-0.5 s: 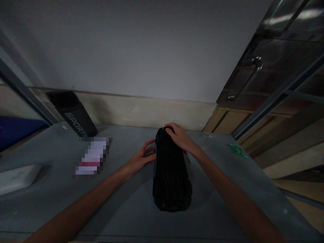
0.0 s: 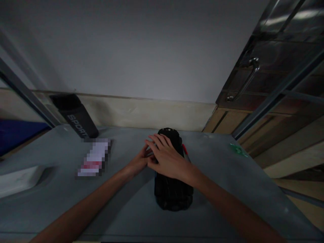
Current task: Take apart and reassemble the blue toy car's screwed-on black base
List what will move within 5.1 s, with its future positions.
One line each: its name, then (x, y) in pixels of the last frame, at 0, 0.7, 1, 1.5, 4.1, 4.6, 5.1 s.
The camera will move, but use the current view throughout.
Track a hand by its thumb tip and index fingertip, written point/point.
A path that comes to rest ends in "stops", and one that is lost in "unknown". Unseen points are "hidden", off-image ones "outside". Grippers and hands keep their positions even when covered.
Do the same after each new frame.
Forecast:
black toy car base: (173, 173) (173, 174) (173, 172) (199, 166) hidden hidden (200, 165)
left hand: (157, 159)/(155, 140) (159, 157)/(157, 142) (159, 157)/(158, 142) (160, 154)/(158, 142) stops
right hand: (148, 158)/(145, 142) (158, 160)/(149, 141) (164, 153)/(157, 132) (197, 145)/(192, 138) unknown

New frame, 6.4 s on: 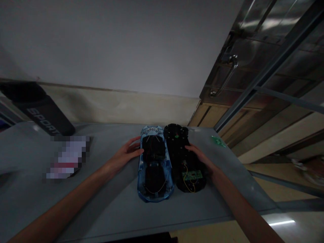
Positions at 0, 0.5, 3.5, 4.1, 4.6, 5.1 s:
right hand: (183, 146)/(180, 145) (183, 146)/(180, 145) (183, 146)/(181, 146) (184, 147)/(181, 146) (184, 147)/(181, 146) (191, 146)/(189, 147)

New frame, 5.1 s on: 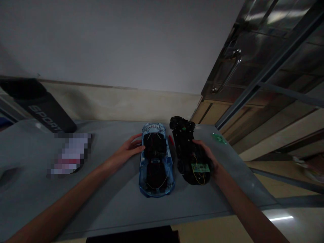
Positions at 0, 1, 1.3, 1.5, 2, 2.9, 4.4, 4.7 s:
black toy car base: (189, 151) (188, 149) (169, 150) (159, 155) (158, 161) stops
right hand: (193, 143)/(191, 144) (194, 128)/(178, 135) (160, 123)/(164, 119) (146, 132)/(159, 119) (140, 143)/(152, 133) (166, 136)/(163, 130) (170, 149)/(169, 150) (167, 149)/(169, 150)

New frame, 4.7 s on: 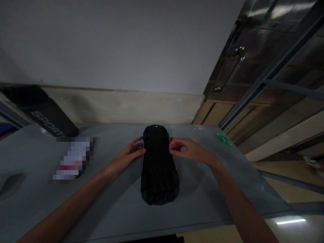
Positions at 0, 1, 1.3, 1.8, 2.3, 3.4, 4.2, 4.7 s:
right hand: (169, 152)/(171, 152) (166, 151)/(169, 148) (184, 147)/(186, 149) (192, 156)/(192, 159) (173, 146)/(175, 148) (171, 143)/(172, 146) (143, 152)/(145, 154) (153, 138)/(153, 141)

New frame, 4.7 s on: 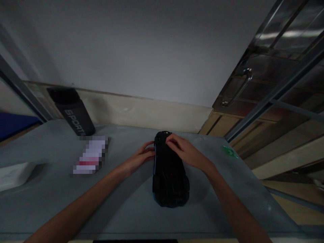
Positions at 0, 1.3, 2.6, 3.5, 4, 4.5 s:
right hand: (168, 143)/(167, 145) (186, 142)/(185, 137) (185, 144)/(180, 141) (185, 144)/(177, 139) (184, 145)/(179, 140) (182, 146)/(175, 141)

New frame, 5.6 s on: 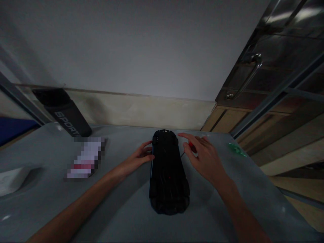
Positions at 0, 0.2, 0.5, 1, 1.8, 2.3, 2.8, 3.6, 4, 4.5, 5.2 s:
small red screwdriver: (189, 147) (189, 146) (191, 148) (189, 139) (154, 143) (152, 143) (152, 144) (154, 145) (155, 145) (155, 145) (150, 143)
right hand: (184, 143)/(177, 138) (185, 146)/(177, 140) (185, 139)/(183, 141) (181, 134)/(185, 144) (149, 146)/(150, 149) (151, 146)/(149, 146) (146, 147)/(148, 146) (149, 145)/(146, 145) (152, 144)/(149, 144) (149, 146)/(149, 144) (148, 146)/(148, 145)

